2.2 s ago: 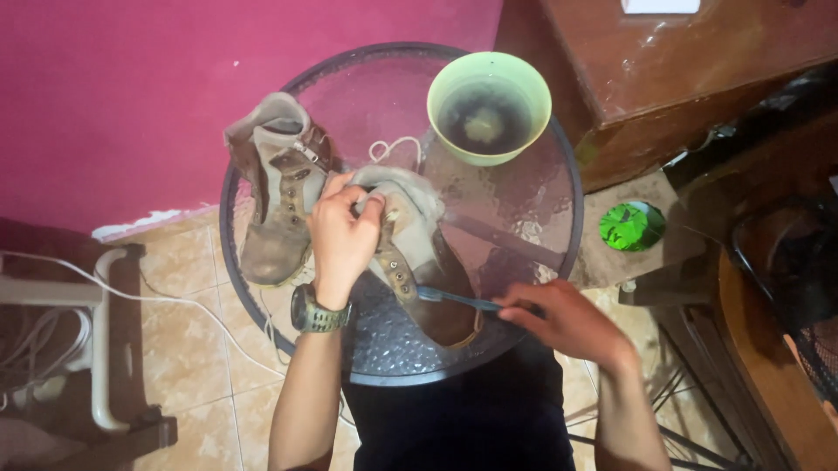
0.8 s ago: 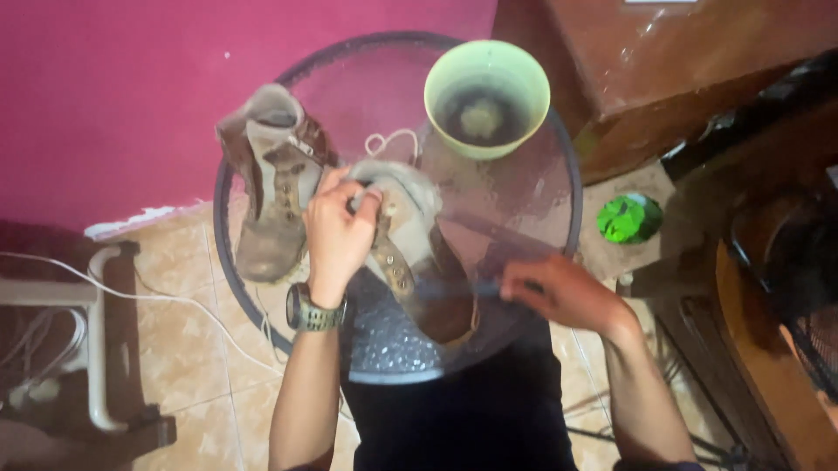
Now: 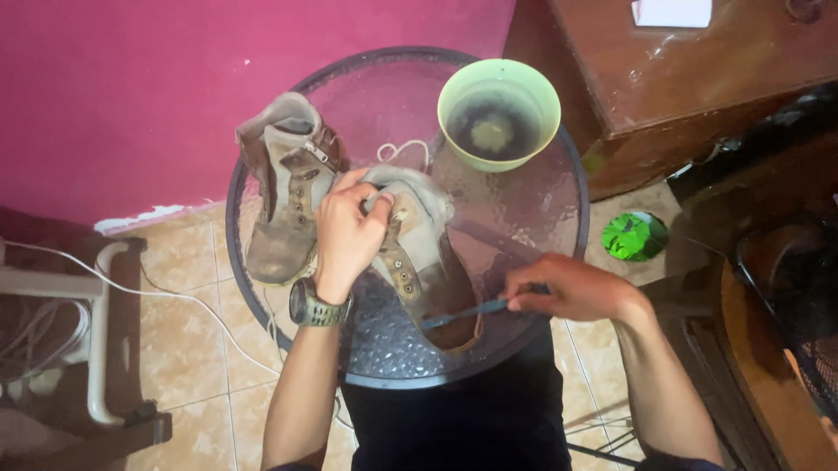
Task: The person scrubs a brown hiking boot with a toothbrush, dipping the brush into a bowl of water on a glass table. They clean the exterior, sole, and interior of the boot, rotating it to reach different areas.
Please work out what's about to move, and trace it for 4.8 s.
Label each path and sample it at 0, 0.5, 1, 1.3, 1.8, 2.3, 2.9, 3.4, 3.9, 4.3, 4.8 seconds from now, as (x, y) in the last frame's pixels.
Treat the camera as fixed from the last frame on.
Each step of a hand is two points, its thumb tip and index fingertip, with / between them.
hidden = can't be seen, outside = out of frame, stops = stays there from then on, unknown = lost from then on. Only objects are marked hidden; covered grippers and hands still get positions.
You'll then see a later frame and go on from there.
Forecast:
brown hiking boot: (419, 262) (415, 256) (414, 252) (416, 253) (403, 255) (397, 260) (395, 266) (399, 261) (404, 257) stops
blue toothbrush: (479, 309) (472, 308) (480, 306) (489, 291) (494, 296) (494, 296) (478, 335) (482, 348) (476, 246) (481, 227) (462, 122)
left hand: (385, 198)/(383, 210) (386, 193)/(384, 202) (384, 193)/(383, 202) (386, 193)/(384, 204) (372, 197)/(375, 206) (358, 203)/(359, 215) (342, 206)/(337, 228) stops
right hand: (510, 310)/(506, 311) (500, 305)/(496, 308) (509, 304)/(501, 310) (524, 294)/(515, 297) (525, 303)/(517, 304) (516, 303)/(514, 304) (503, 340)/(508, 344) (504, 346)/(501, 343) (468, 291)/(472, 294) (484, 277)/(486, 274) (468, 177)/(476, 173)

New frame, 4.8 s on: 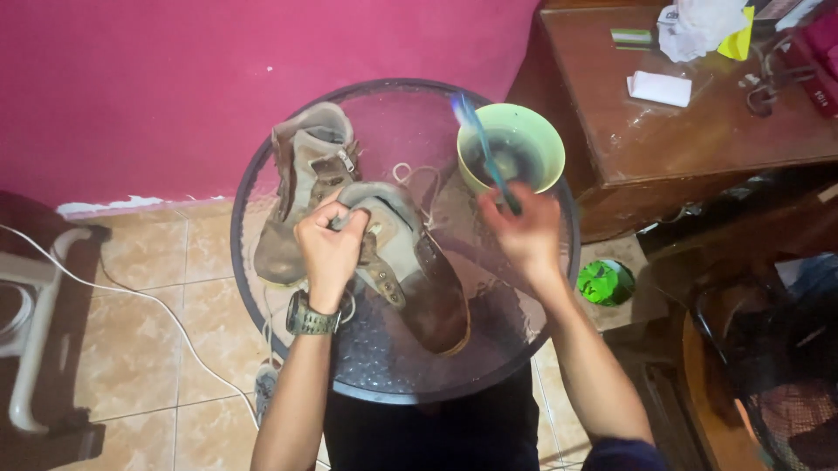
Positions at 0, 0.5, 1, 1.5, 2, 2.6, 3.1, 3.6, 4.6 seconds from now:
brown hiking boot: (409, 264) (405, 264) (401, 265) (400, 265) (399, 261) (415, 261) (436, 256) (448, 262) (443, 264)
blue toothbrush: (484, 150) (397, 116) (403, 166) (386, 66) (407, 55) (492, 280) (516, 268) (524, 289) (516, 295)
beige shoelace: (416, 181) (416, 181) (392, 119) (381, 90) (408, 126) stops
left hand: (355, 217)/(354, 230) (353, 219)/(350, 234) (351, 217)/(350, 233) (351, 212)/(350, 228) (357, 208)/(361, 221) (392, 193)/(383, 206) (424, 290)/(391, 247) (450, 311)/(406, 302) (409, 262)/(395, 255)
right hand: (484, 201)/(491, 198) (408, 143)/(422, 144) (396, 190)/(421, 177) (403, 98)/(413, 94) (408, 78)/(418, 71) (485, 315)/(494, 304) (507, 303)/(523, 270) (529, 310)/(525, 301) (522, 320)/(520, 306)

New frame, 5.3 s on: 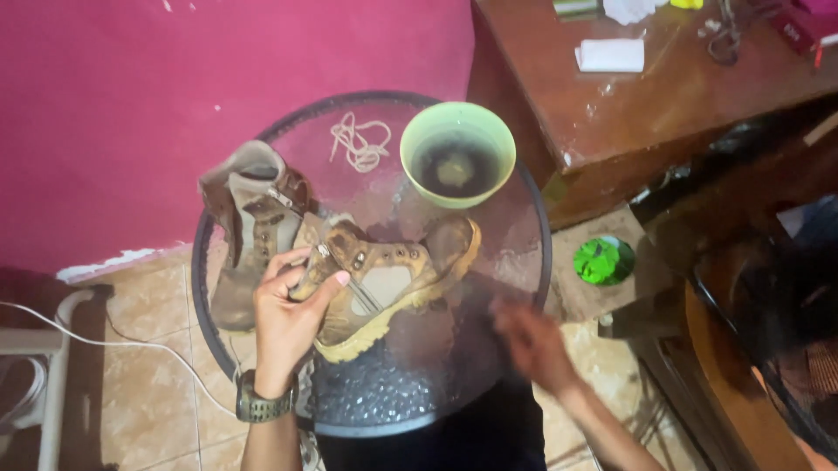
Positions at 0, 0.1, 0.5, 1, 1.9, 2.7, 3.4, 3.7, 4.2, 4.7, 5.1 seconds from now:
blue toothbrush: (482, 296) (475, 303) (480, 300) (470, 294) (437, 312) (402, 333) (419, 309) (427, 304) (405, 320) (385, 345) (384, 345)
left hand: (342, 278)/(326, 289) (342, 276)/(325, 288) (336, 268)/(303, 299) (337, 269)/(331, 270) (333, 265)/(324, 252) (333, 265)/(318, 281) (337, 271)/(321, 277) (335, 267)/(307, 291) (335, 269)/(307, 292) (337, 268)/(319, 279) (337, 272)/(309, 295)
right hand: (497, 322)/(495, 311) (489, 330)/(483, 317) (497, 323)/(491, 307) (491, 323)/(485, 311) (461, 328)/(450, 312) (433, 335)/(410, 322) (450, 314)/(436, 305) (460, 309)/(442, 298) (445, 315)/(421, 309) (423, 342)/(398, 337) (418, 338)/(399, 334)

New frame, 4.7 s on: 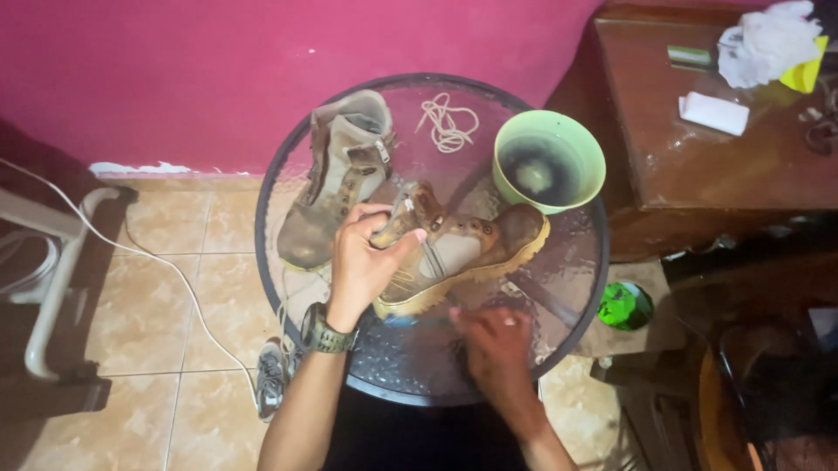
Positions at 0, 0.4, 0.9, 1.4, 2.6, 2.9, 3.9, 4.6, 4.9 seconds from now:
brown hiking boot: (457, 251) (460, 249) (459, 249) (460, 253) (464, 252) (467, 250) (468, 257) (482, 264) (480, 267)
blue toothbrush: (435, 321) (436, 320) (461, 315) (448, 316) (437, 341) (435, 342) (438, 351) (443, 344) (457, 334)
left hand: (421, 233)/(399, 239) (424, 237)/(389, 251) (425, 240)/(391, 255) (431, 249)/(391, 267) (437, 251)/(398, 269) (438, 255)/(404, 268) (448, 267)/(418, 265) (470, 292)/(435, 294) (465, 298)/(430, 297)
right hand: (471, 328)/(451, 316) (471, 323)/(454, 314) (483, 323)/(474, 318) (473, 325)/(462, 312) (457, 346)/(446, 338) (449, 352)/(445, 344) (449, 360)/(441, 344) (446, 356)/(446, 345) (460, 344)/(462, 330)

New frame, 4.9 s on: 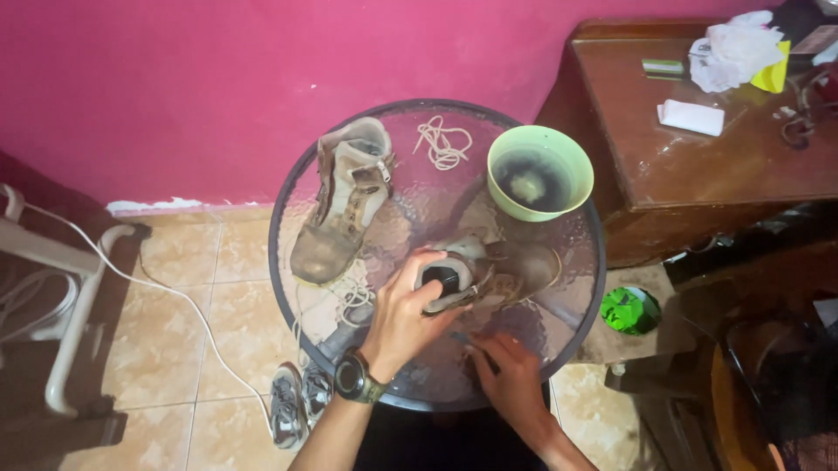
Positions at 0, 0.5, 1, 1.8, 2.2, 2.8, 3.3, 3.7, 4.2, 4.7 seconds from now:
brown hiking boot: (343, 201) (343, 201) (343, 201) (347, 198) (334, 183) (329, 182) (334, 176) stops
blue toothbrush: (465, 340) (445, 331) (461, 329) (502, 330) (500, 330) (502, 329) (502, 329) (502, 331) (476, 338) (477, 334)
beige shoelace: (354, 304) (354, 304) (354, 304) (354, 304) (354, 304) (354, 304) (354, 300) (357, 297) (358, 311) (371, 238)
left hand: (468, 302)/(436, 303) (465, 276)/(436, 268) (464, 299)/(429, 293) (353, 271)/(289, 222) (353, 245)/(299, 224) (317, 266)/(270, 245) (311, 357)/(306, 363) (333, 315)/(344, 283) (330, 319)/(328, 318) (336, 227)/(343, 223)
right hand: (468, 349)/(469, 336) (460, 338)/(457, 342) (467, 338)/(465, 325) (517, 341)/(516, 327) (515, 340)/(514, 328) (516, 337)/(514, 325) (517, 336)/(516, 325) (516, 338)/(516, 328) (494, 344)/(493, 332) (493, 341)/(492, 330)

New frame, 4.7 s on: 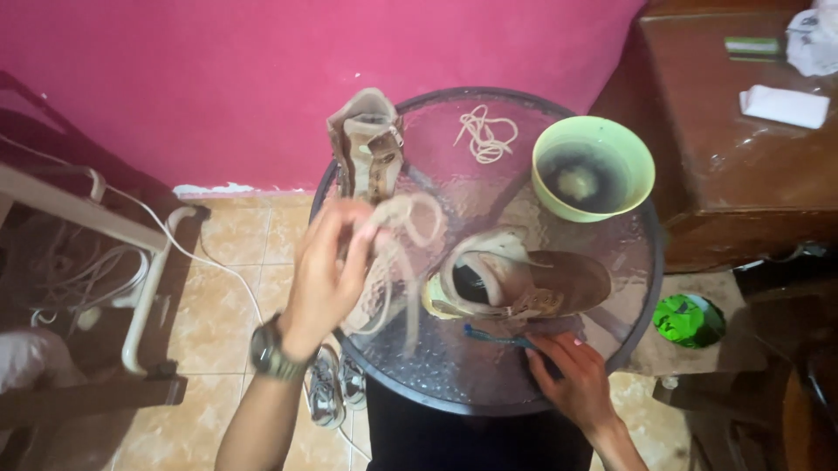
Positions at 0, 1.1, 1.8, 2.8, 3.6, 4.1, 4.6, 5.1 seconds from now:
brown hiking boot: (517, 280) (517, 280) (510, 287) (442, 252) (428, 255) stops
blue toothbrush: (511, 340) (514, 337) (520, 341) (528, 323) (503, 293) (508, 281) (528, 265) (497, 289)
beige shoelace: (399, 242) (438, 137) (425, 152) stops
left hand: (366, 227)/(373, 223) (457, 179)/(442, 138) (475, 328)/(455, 248) (439, 284)/(406, 258) (398, 262)/(380, 267) (399, 268)/(403, 263) (396, 267)/(395, 253) (389, 258)/(381, 260)
right hand: (528, 349)/(527, 337) (535, 349)/(537, 334) (537, 351)/(537, 338) (536, 344)/(535, 322) (512, 309)/(513, 306) (524, 300)/(521, 287) (538, 290)/(538, 271) (511, 306)/(509, 306)

